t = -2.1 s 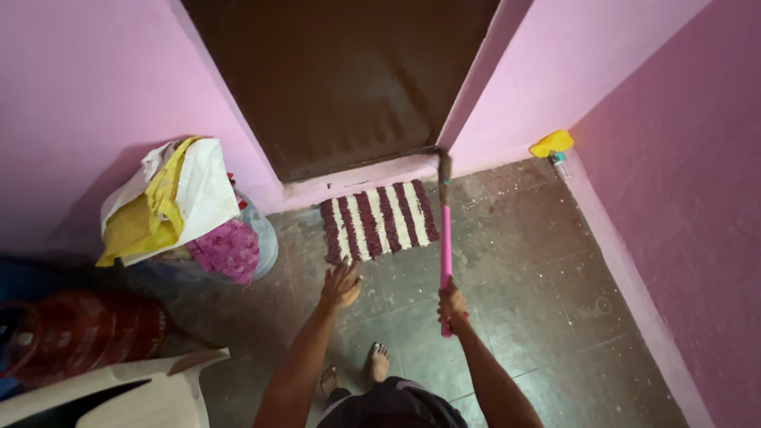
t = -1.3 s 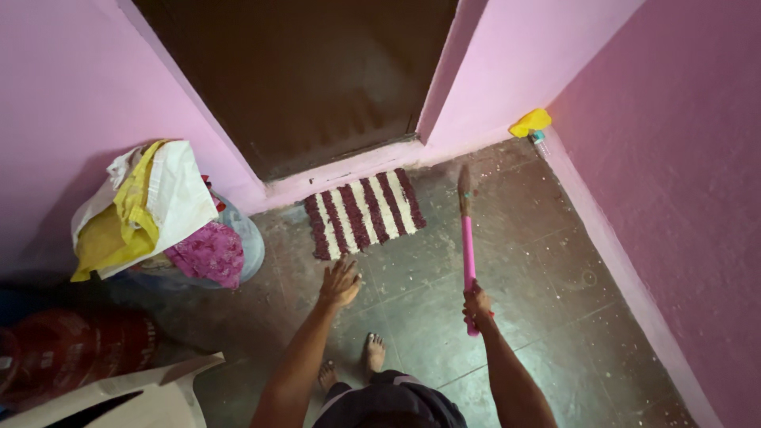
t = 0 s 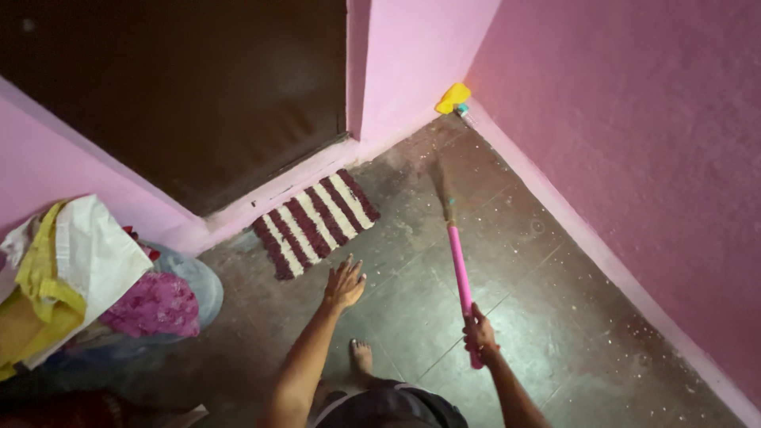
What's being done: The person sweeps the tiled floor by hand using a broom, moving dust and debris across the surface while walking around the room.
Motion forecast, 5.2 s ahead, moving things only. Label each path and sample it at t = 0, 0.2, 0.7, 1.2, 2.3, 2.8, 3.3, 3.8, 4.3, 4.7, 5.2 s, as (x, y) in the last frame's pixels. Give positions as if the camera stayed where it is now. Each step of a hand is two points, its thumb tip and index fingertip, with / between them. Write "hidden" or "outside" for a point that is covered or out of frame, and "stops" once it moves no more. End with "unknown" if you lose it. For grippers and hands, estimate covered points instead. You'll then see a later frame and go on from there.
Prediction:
grass broom with pink handle: (457, 251) (464, 269) (411, 277) (437, 244) (454, 329) outside (413, 337) outside outside (430, 338) outside
left hand: (366, 275)/(360, 257) (370, 267)/(366, 249) (373, 260)/(372, 242) (373, 259)/(379, 241) (394, 312)/(406, 298) (391, 334)/(406, 320) (393, 340)/(408, 326) (395, 350)/(411, 337) (396, 353)/(411, 338) unknown
right hand: (463, 312)/(468, 300) (447, 315)/(451, 308) (390, 286)/(390, 289) (413, 308)/(424, 298) (412, 376)/(412, 372) outside (378, 394)/(389, 390) outside outside (391, 413)/(405, 403) outside

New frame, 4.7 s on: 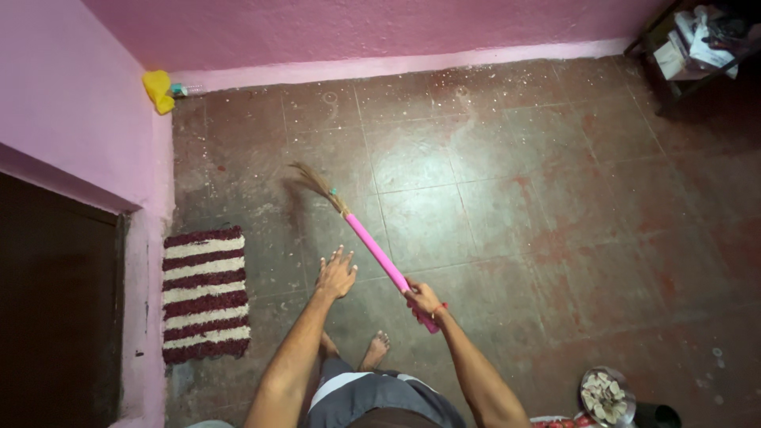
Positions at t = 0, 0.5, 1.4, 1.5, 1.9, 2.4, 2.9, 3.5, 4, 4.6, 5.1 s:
grass broom with pink handle: (360, 232) (471, 260) (435, 244) (462, 254) (488, 293) (411, 246) (514, 263) (431, 214) (517, 228) (433, 201) (533, 225)
right hand: (402, 291)/(400, 277) (458, 310)/(456, 309) (437, 297)/(436, 289) (458, 301)/(457, 291) (467, 324)/(467, 325) (421, 304)/(421, 292) (491, 293)/(490, 288) (431, 260)/(430, 254) (491, 248)/(492, 246) (431, 244)/(432, 236) (512, 249)/(515, 243)

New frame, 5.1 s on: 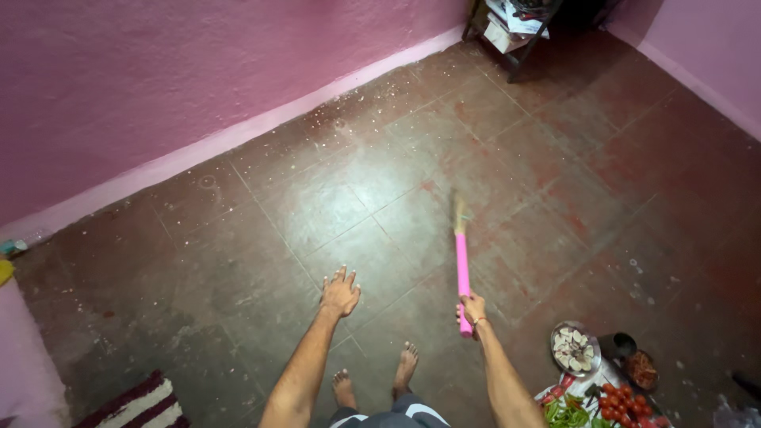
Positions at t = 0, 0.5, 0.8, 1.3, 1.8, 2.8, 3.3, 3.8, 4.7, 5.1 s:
grass broom with pink handle: (461, 252) (410, 262) (417, 238) (502, 247) (408, 246) (434, 243) (485, 218) (485, 227) (519, 198) (444, 207)
left hand: (360, 286)/(353, 268) (380, 276)/(372, 259) (384, 272)/(377, 255) (389, 269)/(381, 253) (398, 264)/(389, 248) (410, 256)/(402, 240) (409, 255)/(400, 239) (411, 244)/(403, 229) (412, 220)/(404, 208) (415, 218)/(407, 205)
right hand: (454, 284)/(454, 275) (415, 300)/(411, 296) (436, 284)/(432, 273) (491, 271)/(490, 271) (431, 288)/(427, 276) (447, 281)/(443, 279) (492, 261)/(489, 250) (479, 254)/(476, 255) (511, 222)/(510, 215) (447, 242)/(445, 241)

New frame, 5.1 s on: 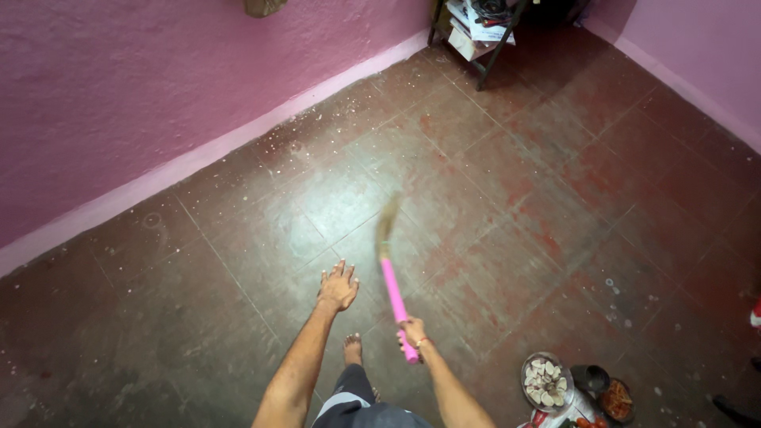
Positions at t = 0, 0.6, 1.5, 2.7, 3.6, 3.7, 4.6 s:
grass broom with pink handle: (389, 271) (445, 245) (374, 232) (386, 217) (419, 225) (406, 219) (480, 220)
left hand: (359, 280)/(352, 263) (356, 272)/(350, 255) (352, 259)/(346, 243) (361, 247)/(354, 233) (399, 238)/(390, 225) (400, 237)/(392, 224) (408, 236)/(399, 223)
right hand: (391, 314)/(390, 310) (445, 281)/(443, 274) (392, 281)/(393, 267) (407, 266)/(406, 252) (429, 262)/(424, 257) (429, 259)/(424, 248) (479, 246)/(475, 245)

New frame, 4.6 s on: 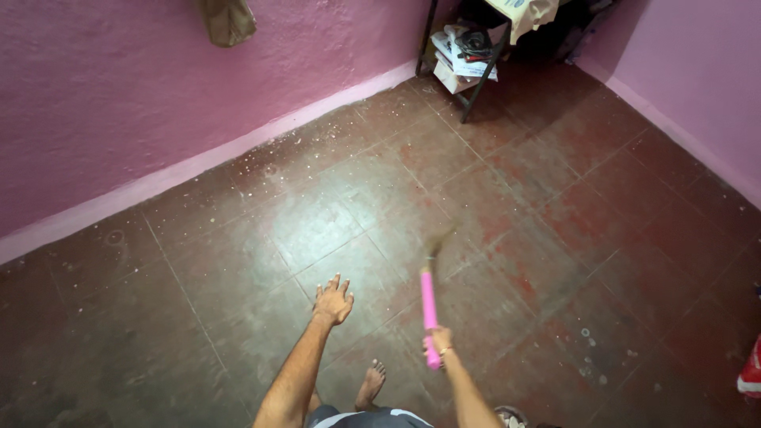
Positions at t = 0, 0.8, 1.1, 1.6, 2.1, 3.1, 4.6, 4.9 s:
grass broom with pink handle: (427, 284) (476, 259) (464, 277) (394, 247) (516, 251) (442, 193) (487, 171) (436, 180)
left hand: (354, 293)/(348, 276) (361, 286)/(356, 270) (369, 287)/(363, 270) (380, 275)/(375, 258) (384, 262)/(379, 246) (373, 239)/(363, 226) (383, 217)/(372, 207) (390, 210)/(378, 202)
right hand: (423, 315)/(420, 313) (469, 292)/(469, 281) (452, 301)/(451, 300) (418, 298)/(417, 283) (503, 274)/(502, 270) (455, 234)/(453, 224) (482, 194)/(480, 193) (440, 208)/(436, 209)

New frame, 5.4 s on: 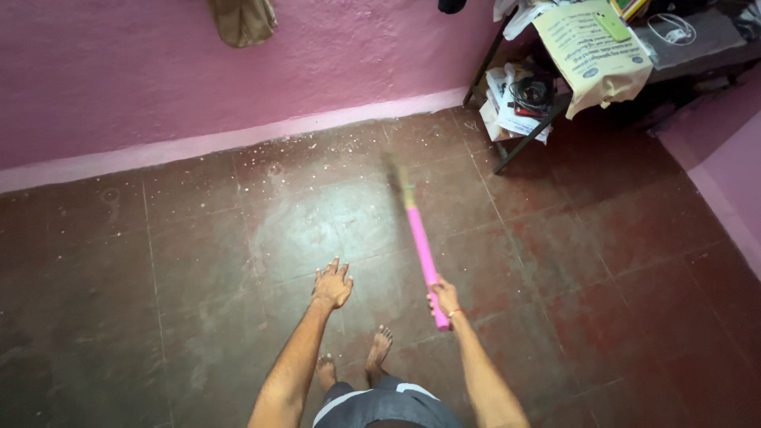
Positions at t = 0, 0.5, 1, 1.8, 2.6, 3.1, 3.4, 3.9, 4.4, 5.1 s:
grass broom with pink handle: (419, 231) (449, 239) (407, 212) (426, 182) (385, 161) (443, 182) (396, 206) (431, 219) (370, 246) (406, 274)
left hand: (353, 277)/(346, 261) (364, 266)/(357, 250) (373, 252)/(366, 236) (382, 210)/(375, 198) (371, 197)/(364, 186) (366, 215)/(358, 203) (368, 228)/(360, 214) (356, 246)/(349, 230) (336, 261)/(330, 244) (307, 292)/(305, 274)
right hand: (427, 278)/(431, 260) (441, 266)/(439, 262) (433, 264)/(434, 249) (443, 218)/(442, 211) (413, 201)/(413, 191) (434, 214)/(436, 214) (405, 240)/(403, 230) (436, 264)/(436, 249) (372, 284)/(370, 276) (392, 306)/(394, 301)

